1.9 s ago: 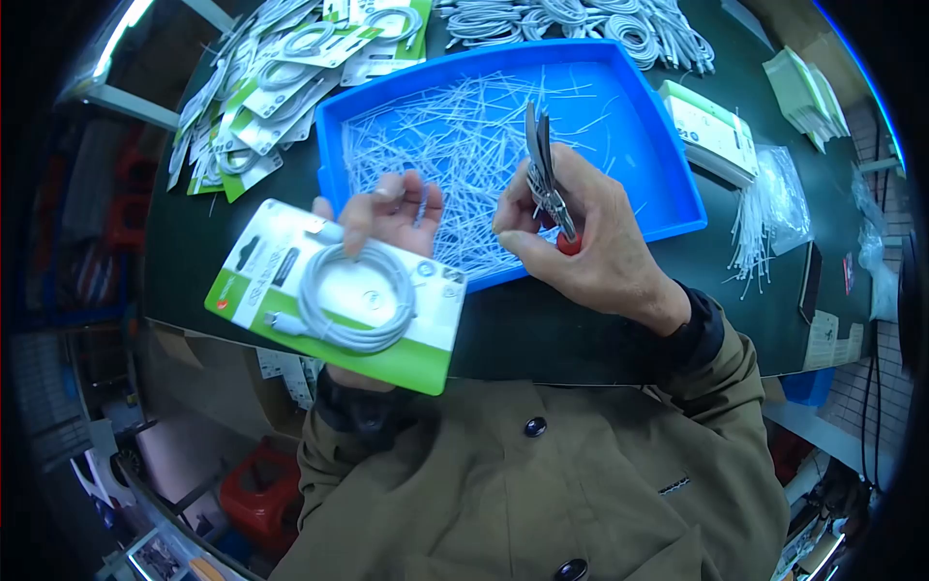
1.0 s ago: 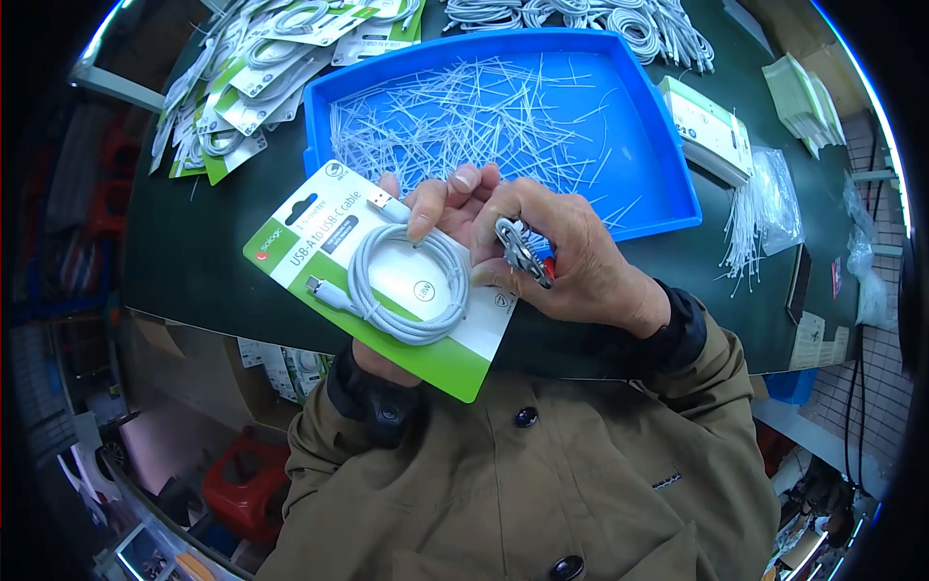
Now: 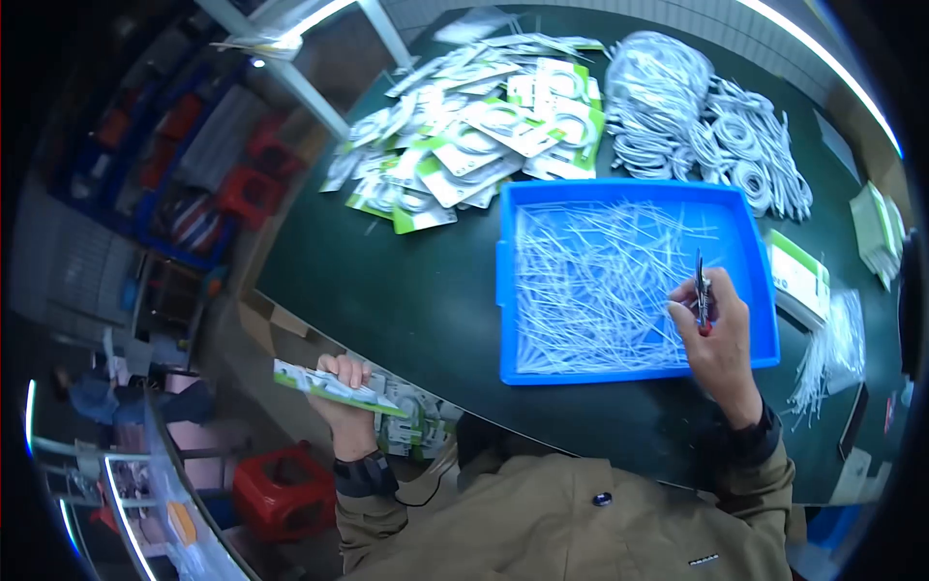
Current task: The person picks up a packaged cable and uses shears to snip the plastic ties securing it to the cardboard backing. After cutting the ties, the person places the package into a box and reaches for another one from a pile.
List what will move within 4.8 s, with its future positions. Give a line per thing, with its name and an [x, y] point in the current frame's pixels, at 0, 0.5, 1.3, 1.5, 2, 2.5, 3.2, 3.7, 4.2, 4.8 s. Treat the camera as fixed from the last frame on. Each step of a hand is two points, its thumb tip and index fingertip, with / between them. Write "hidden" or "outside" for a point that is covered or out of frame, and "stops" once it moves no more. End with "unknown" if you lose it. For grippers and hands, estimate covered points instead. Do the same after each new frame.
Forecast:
red-handled metal shears: [703, 302] [620, 384] [690, 297] [684, 301] [685, 304] [656, 342] [665, 352] [653, 369] [666, 369] [655, 377]
white cable on green-white card: [511, 128] [511, 128] [477, 111] [488, 105] [530, 189] [574, 305] [605, 315] [621, 316] [593, 298] [590, 298]
left hand: [296, 365]/[328, 377] [309, 380]/[315, 373] [511, 136]/[511, 125] [508, 108]/[509, 100] [499, 147]/[517, 141] [555, 295]/[562, 273] [597, 307]/[604, 284] [615, 299]/[622, 286] [564, 275]/[582, 256] [559, 278]/[578, 260]
right hand: [669, 309]/[685, 296] [645, 378]/[631, 366] [663, 318]/[658, 270] [663, 340]/[669, 264] [674, 342]/[684, 271] [654, 384]/[671, 311] [666, 389]/[684, 327] [654, 408]/[669, 346] [669, 406]/[680, 345] [657, 413]/[670, 355]

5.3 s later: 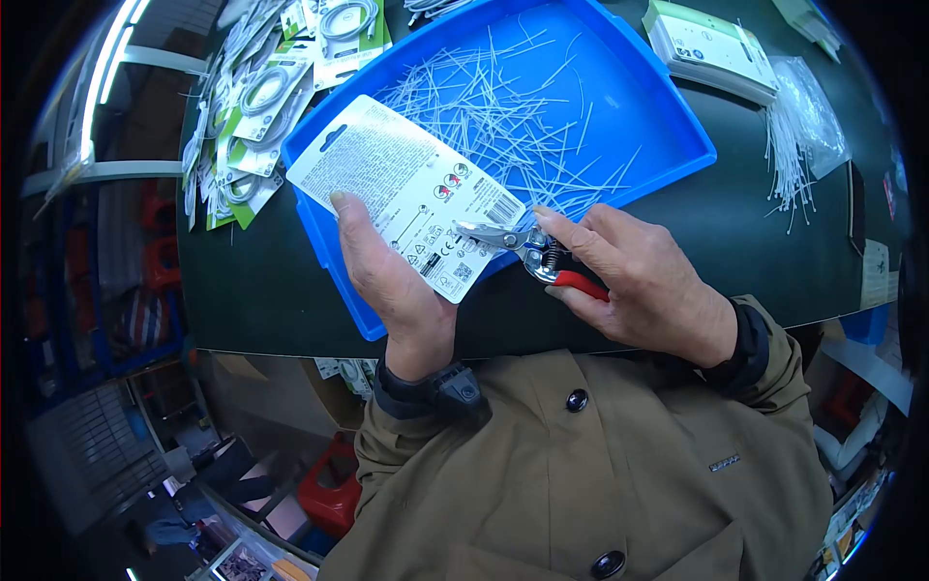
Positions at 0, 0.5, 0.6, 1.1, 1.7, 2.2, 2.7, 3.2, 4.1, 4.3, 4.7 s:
red-handled metal shears: [537, 250] [539, 245] [541, 246] [563, 251] [424, 306] [425, 289] [434, 279] [438, 254] [500, 128] [494, 145] [483, 180]
white cable on green-white card: [406, 196] [415, 196] [416, 194] [420, 175] [251, 311] [263, 309] [283, 304] [358, 298] [286, 449] [270, 441] [270, 387]
left hand: [344, 198]/[379, 154] [353, 194]/[386, 152] [352, 193]/[382, 155] [384, 174]/[392, 148] [221, 254]/[254, 264] [234, 223]/[274, 281] [252, 222]/[285, 271] [326, 212]/[356, 260] [263, 427]/[277, 438] [229, 404]/[252, 425] [220, 305]/[254, 360]
right hand: [567, 288]/[542, 215] [579, 284]/[541, 208] [579, 283]/[545, 211] [585, 289]/[563, 211] [497, 328]/[399, 266] [489, 310]/[407, 253] [502, 285]/[426, 245] [444, 302]/[429, 233] [491, 157]/[481, 106] [476, 183]/[462, 144] [468, 220]/[455, 169]

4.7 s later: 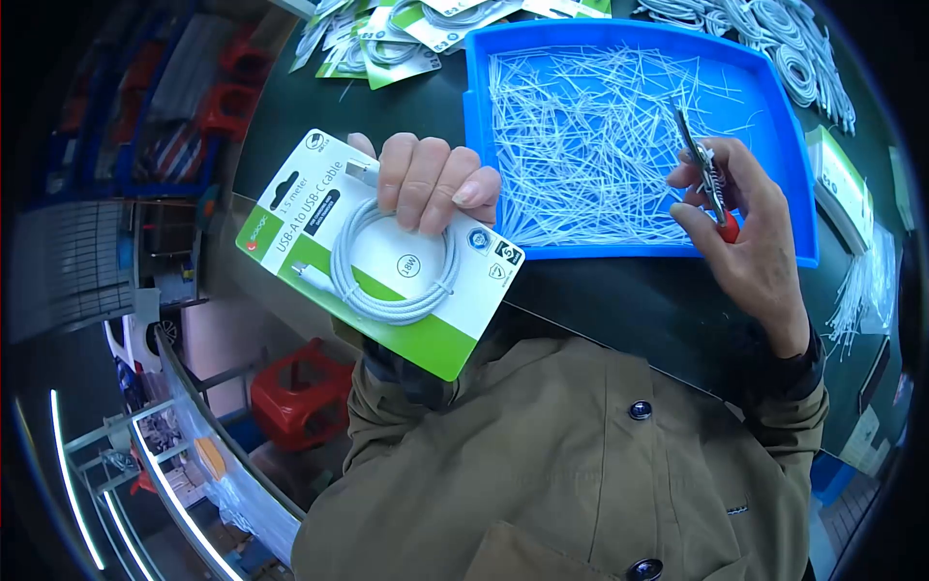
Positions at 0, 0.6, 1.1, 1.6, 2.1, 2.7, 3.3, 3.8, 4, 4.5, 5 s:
red-handled metal shears: [711, 184] [686, 161] [700, 152] [691, 159] [700, 135] [663, 177] [675, 228] [673, 231] [672, 233] [690, 235] [683, 247]
white cable on green-white card: [380, 253] [319, 304] hidden hidden hidden hidden hidden hidden hidden hidden hidden
white cable on green-white card: outside outside outside outside outside [554, 132] [610, 166] [618, 168] [625, 171] [612, 152] [589, 145]
left hand: [368, 129]/[383, 211] [262, 295]/[288, 283] [433, 10]/[418, 1] outside outside [522, 103]/[529, 76] [589, 127]/[607, 121] [591, 126]/[621, 130] [601, 129]/[630, 135] [582, 107]/[613, 108] [542, 104]/[577, 99]
right hand: [679, 205]/[693, 160] [671, 214]/[689, 142] [687, 199]/[692, 146] [684, 206]/[694, 125] [692, 197]/[705, 104] [668, 235]/[683, 140] [676, 280]/[696, 208] unknown

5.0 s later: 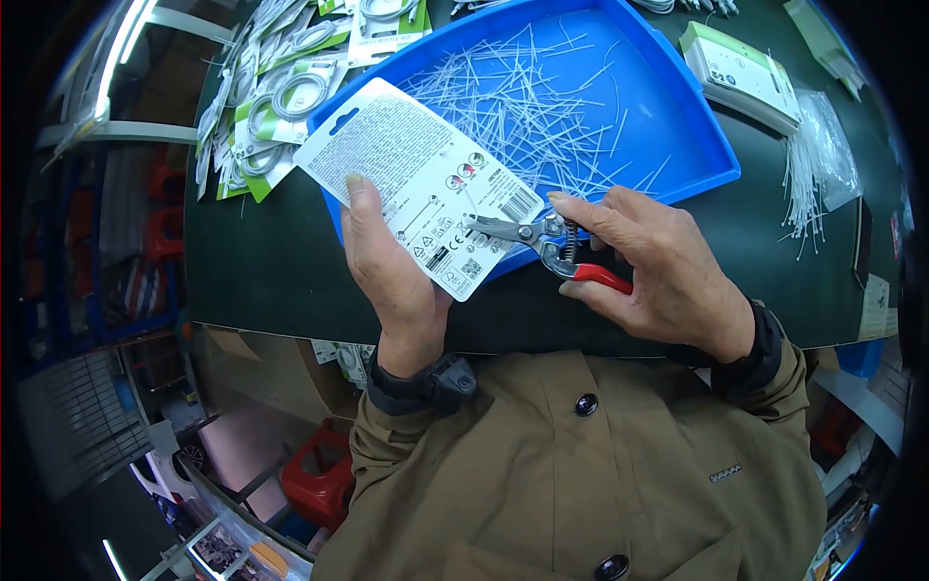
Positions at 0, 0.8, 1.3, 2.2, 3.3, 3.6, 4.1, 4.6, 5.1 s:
red-handled metal shears: [552, 241] [553, 247] [576, 188] [459, 275] [494, 218] [522, 164] [528, 129] [505, 154] [500, 154]
white cable on green-white card: [420, 189] [433, 188] [295, 161] [282, 286] [377, 282] [277, 361] hidden hidden hidden
left hand: [349, 184]/[394, 150] [371, 182]/[405, 152] [254, 195]/[270, 160] [268, 171]/[287, 244] [355, 178]/[364, 237] [237, 288]/[256, 337] [229, 383]/[236, 376] [296, 136]/[308, 96] [281, 131]/[267, 98]
right hand: [588, 285]/[558, 200] [581, 286]/[567, 215] [596, 255]/[575, 140] [522, 305]/[461, 232] [501, 239]/[493, 197] [515, 207]/[529, 160] [509, 180]/[527, 118] [522, 213]/[515, 121] [518, 211]/[510, 121]

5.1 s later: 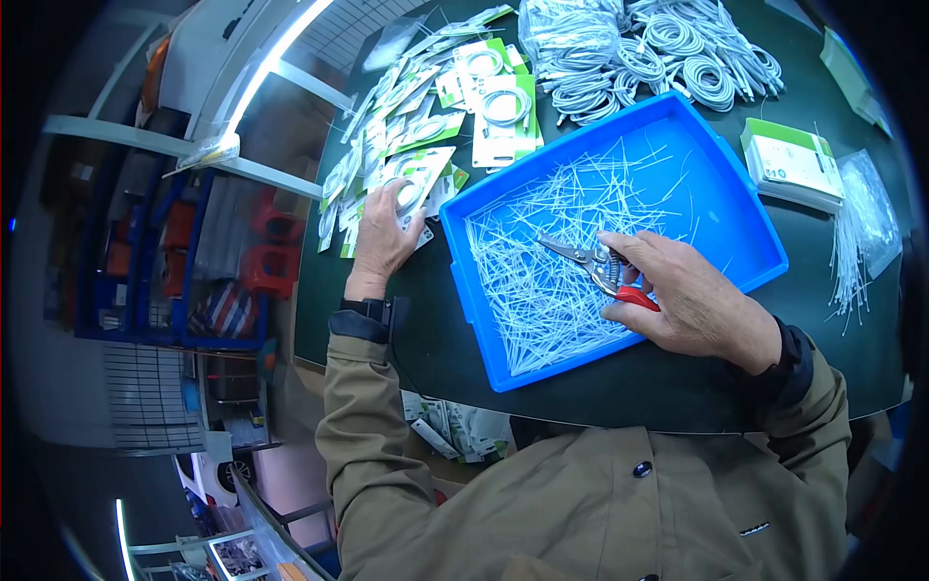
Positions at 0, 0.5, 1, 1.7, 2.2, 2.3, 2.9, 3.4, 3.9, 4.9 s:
red-handled metal shears: [601, 267] [593, 288] [588, 300] [594, 296] [626, 310] [626, 316] [620, 327] [624, 326] [632, 332] [635, 327]
white cable on green-white card: [412, 186] [350, 220] [473, 292] [507, 293] [548, 294] [552, 290] [560, 290] [562, 285] [531, 279] [542, 272]
left hand: [416, 214]/[405, 183] [348, 233]/[335, 205] [430, 310]/[447, 278] [484, 309]/[487, 272] [524, 297]/[528, 265] [534, 294]/[535, 262] [540, 292]/[546, 258] [535, 283]/[557, 260] [486, 285]/[510, 254] [519, 277]/[523, 255]
right hand: [611, 312]/[609, 240] [603, 325]/[596, 260] [605, 337]/[594, 266] [613, 336]/[598, 262] [645, 345]/[638, 274] [643, 357]/[632, 286] [637, 368]/[622, 303] [642, 364]/[627, 296] [649, 366]/[637, 301] [655, 361]/[636, 293]

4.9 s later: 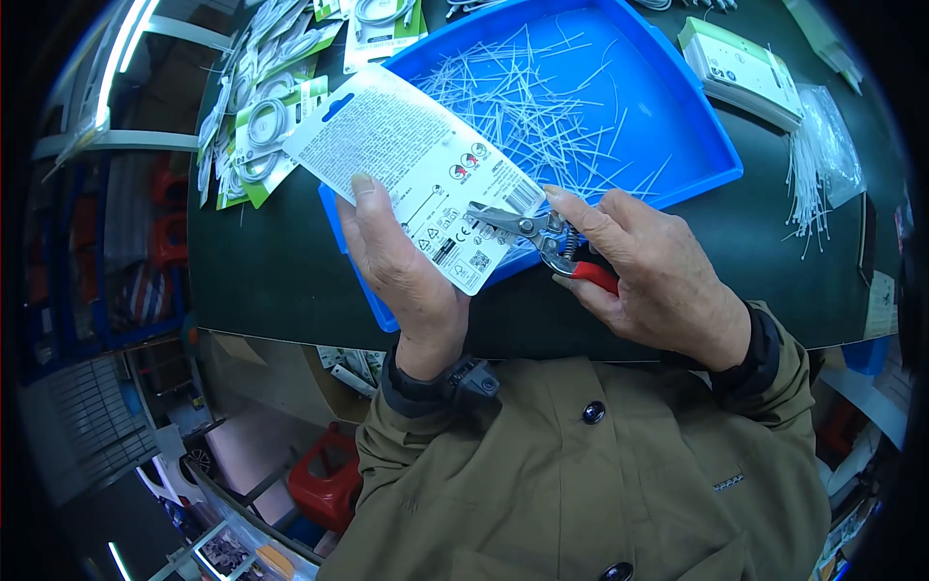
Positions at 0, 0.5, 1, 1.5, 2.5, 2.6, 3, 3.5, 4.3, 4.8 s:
red-handled metal shears: [550, 237] [579, 253] [490, 223] [441, 304] [449, 278] [449, 271] [458, 277] [505, 203] [484, 225] [539, 111]
white cable on green-white card: [418, 177] [443, 163] [258, 282] [271, 298] [343, 305] [365, 298] [377, 295] [345, 307] [371, 301] [298, 396]
left hand: [378, 184]/[389, 157] [403, 168]/[412, 135] [253, 223]/[267, 215] [236, 202]/[276, 265] [297, 208]/[333, 252] [319, 205]/[357, 248] [334, 208]/[373, 245] [293, 230]/[333, 269] [315, 217]/[360, 263] [242, 338]/[275, 371]
right hand: [582, 279]/[548, 191] [593, 298]/[586, 211] [529, 282]/[480, 180] [502, 336]/[431, 268] [473, 307]/[453, 247] [467, 301]/[451, 236] [481, 308]/[465, 245] [503, 240]/[496, 188] [506, 240]/[488, 191] [519, 175]/[526, 152]

